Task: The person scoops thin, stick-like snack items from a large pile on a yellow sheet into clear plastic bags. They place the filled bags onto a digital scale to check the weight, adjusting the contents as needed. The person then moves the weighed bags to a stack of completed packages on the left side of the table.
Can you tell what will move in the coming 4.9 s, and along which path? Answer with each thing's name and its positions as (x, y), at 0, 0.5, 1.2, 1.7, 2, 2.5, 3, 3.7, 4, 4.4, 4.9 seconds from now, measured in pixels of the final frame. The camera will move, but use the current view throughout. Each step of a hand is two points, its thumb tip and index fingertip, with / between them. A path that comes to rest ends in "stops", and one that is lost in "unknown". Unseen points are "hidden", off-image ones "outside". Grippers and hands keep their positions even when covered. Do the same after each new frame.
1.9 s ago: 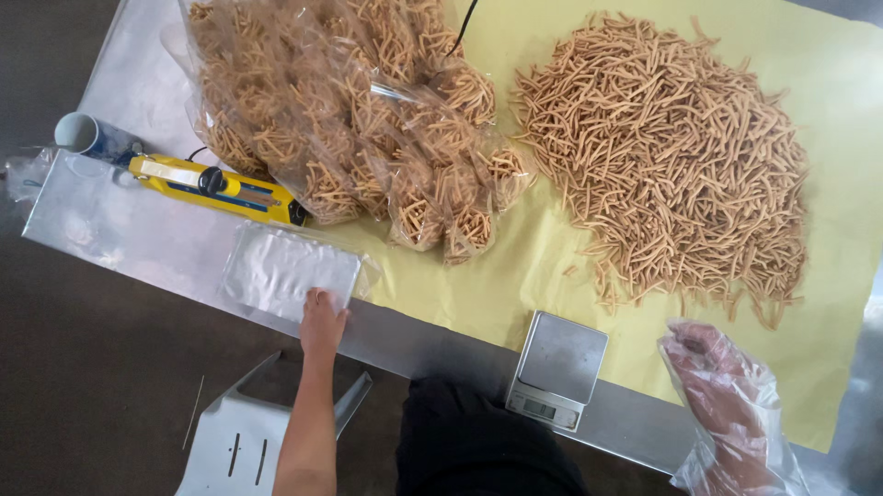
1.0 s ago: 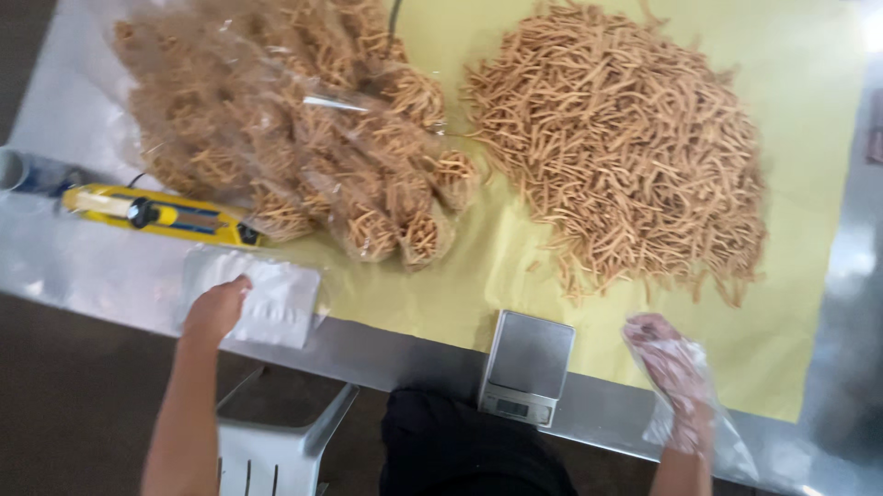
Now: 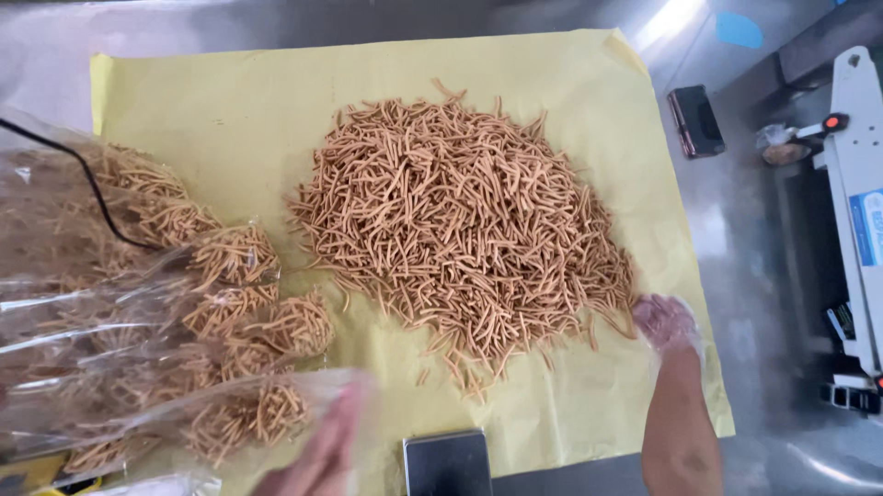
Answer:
clear plastic snack bag: (331, 406) (429, 296) (428, 304) (437, 316) (422, 333) (434, 325) (442, 316) (420, 348) (417, 379) (412, 415) (435, 495)
handful of snack sticks: hidden (594, 264) (570, 290) (472, 315) hidden hidden hidden hidden hidden hidden hidden
left hand: (308, 452)/(335, 409) (439, 349)/(442, 300) (463, 329)/(464, 289) (469, 355)/(446, 291) (415, 363)/(390, 297) (432, 361)/(406, 296) (439, 354)/(409, 294) (419, 376)/(381, 317) (410, 397)/(388, 344) (393, 431)/(395, 381) outside/(422, 462)
right hand: (673, 288)/(647, 287) (610, 237)/(585, 237) (596, 309)/(573, 274) (510, 322)/(519, 280) (563, 339)/(554, 319) (544, 296)/(519, 288) (568, 295)/(529, 267) (535, 297)/(526, 271) (540, 364)/(523, 338) (548, 467)/(542, 450) outside/(553, 479)

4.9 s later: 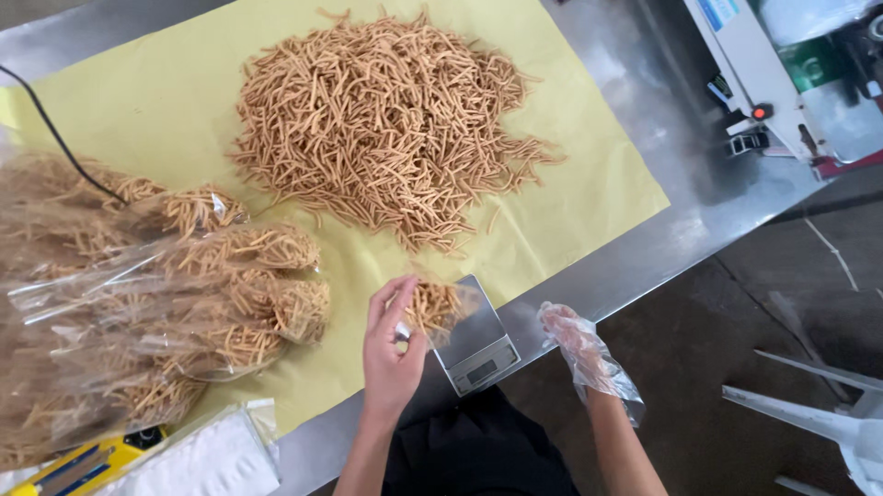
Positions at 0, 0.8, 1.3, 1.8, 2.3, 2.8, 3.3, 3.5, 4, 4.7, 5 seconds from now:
clear plastic snack bag: (436, 307) (455, 335) (446, 336) (447, 337) (436, 332) (440, 331) (446, 339) (447, 337) (438, 333) (435, 320) (305, 143)
left hand: (418, 335)/(412, 279) (449, 368)/(445, 315) (420, 366)/(425, 340) (414, 364)/(416, 341) (425, 363)/(416, 321) (415, 366)/(409, 333) (413, 363)/(408, 332) (420, 373)/(422, 344) (433, 358)/(437, 342) (428, 286)/(428, 289) (259, 181)/(256, 98)
right hand: (555, 320)/(547, 312) (534, 311)/(534, 308) (515, 309)/(513, 304) (512, 306)/(516, 299) (476, 376)/(452, 368) (488, 337)/(478, 331) (514, 324)/(500, 310) (507, 258)/(502, 246) (550, 291)/(554, 286) (540, 293)/(545, 281) (538, 278)/(536, 265)

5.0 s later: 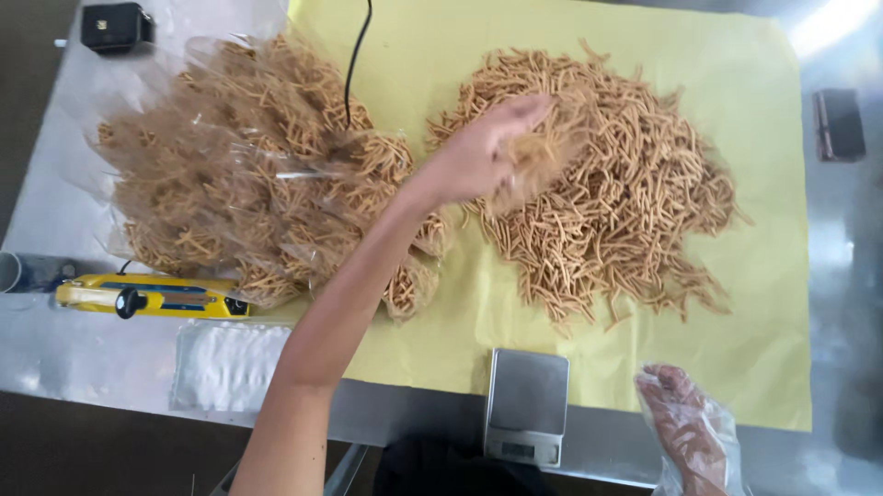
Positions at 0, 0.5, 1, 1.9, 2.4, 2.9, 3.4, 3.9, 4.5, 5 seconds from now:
clear plastic snack bag: (541, 154) (360, 118) (377, 106) stops
clear plastic snack bag: hidden hidden (242, 360) (243, 367) (227, 303) (558, 200) (530, 218) (543, 232) (563, 235) (567, 227)
handful of snack sticks: hidden hidden hidden hidden hidden (560, 205) (615, 224) (621, 238) (597, 259) hidden
left hand: (497, 170)/(546, 103) (353, 120)/(324, 89) (304, 356)/(272, 349) (238, 345)/(219, 344) (212, 298)/(216, 285) (555, 273)/(581, 231) (532, 268)/(542, 234) (576, 264)/(578, 219) (585, 262)/(578, 201) (566, 258)/(569, 198)
right hand: (649, 390)/(651, 375) (615, 343)/(604, 328) (585, 350)/(586, 330) (605, 355)/(594, 347) (603, 325)/(575, 327) (573, 208)/(547, 190) (655, 230)/(630, 207) (680, 240)/(664, 217) (663, 265)/(665, 246) (658, 262)/(641, 254)

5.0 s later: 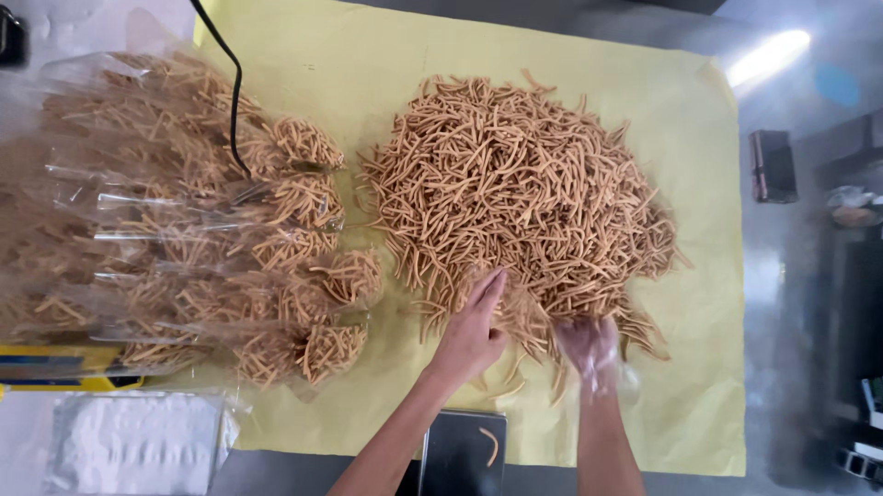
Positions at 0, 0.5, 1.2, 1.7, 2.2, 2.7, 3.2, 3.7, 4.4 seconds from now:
clear plastic snack bag: (499, 303) (506, 301) (501, 313) (481, 310) (487, 300) (485, 320) (408, 398) outside (482, 493)
handful of snack sticks: (582, 300) (582, 270) hidden hidden hidden hidden hidden hidden hidden
left hand: (499, 335)/(502, 270) (498, 330)/(509, 273) (499, 331)/(500, 267) (466, 334)/(466, 274) (482, 320)/(502, 275) (489, 338)/(510, 287) (412, 401)/(428, 363) outside outside/(507, 480)
right hand: (605, 312)/(587, 305) (625, 283)/(604, 256) (544, 331)/(561, 292) (555, 343)/(526, 333) (588, 276)/(570, 267) (599, 271)/(605, 263) (512, 489)/(488, 488) (496, 432)/(484, 389) (551, 436)/(552, 428)

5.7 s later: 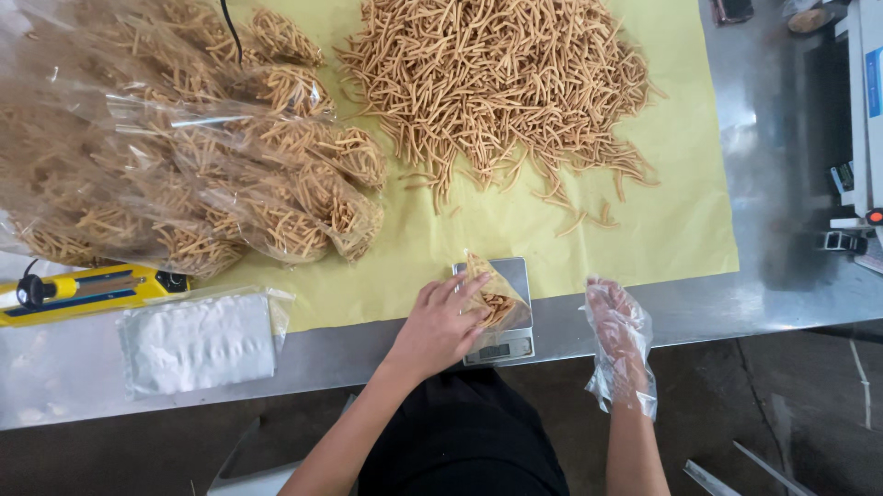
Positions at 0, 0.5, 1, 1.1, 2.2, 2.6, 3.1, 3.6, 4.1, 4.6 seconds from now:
clear plastic snack bag: (493, 296) (459, 300) (433, 287) (435, 294) (495, 289) (498, 290) (500, 296) (507, 302) (513, 300) (498, 294)
left hand: (478, 332)/(485, 314) (435, 293)/(448, 273) (425, 300)/(434, 265) (431, 304)/(442, 267) (517, 315)/(529, 269) (510, 320)/(530, 275) (482, 315)/(496, 281) (488, 331)/(502, 302) (530, 318)/(542, 292) (524, 316)/(529, 303)
right hand: (589, 292)/(595, 283) (584, 306)/(588, 297) (571, 304)/(576, 293) (573, 304)/(577, 294) (516, 304)/(506, 286) (531, 313)/(521, 292) (516, 305)/(504, 287) (595, 276)/(593, 262) (654, 241)/(665, 242) (537, 334)/(537, 319)

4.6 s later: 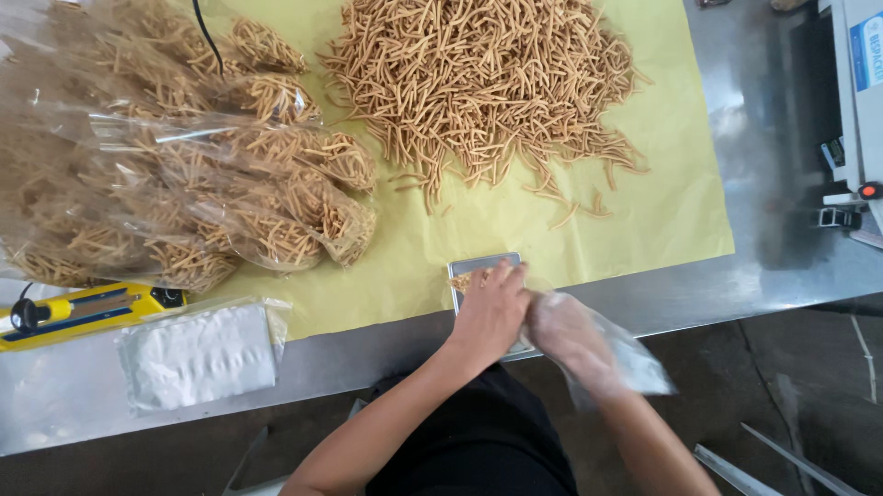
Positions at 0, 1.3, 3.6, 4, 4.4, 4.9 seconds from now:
left hand: (516, 310)/(521, 297) (458, 292)/(465, 266) (478, 300)/(479, 272) (471, 299)/(473, 269) (483, 302)/(486, 271) (543, 303)/(545, 285)
right hand: (532, 327)/(531, 312) (574, 237)/(579, 212) (500, 306)/(493, 292) (584, 255)/(583, 260) (634, 267)/(644, 257) (619, 293)/(627, 284)

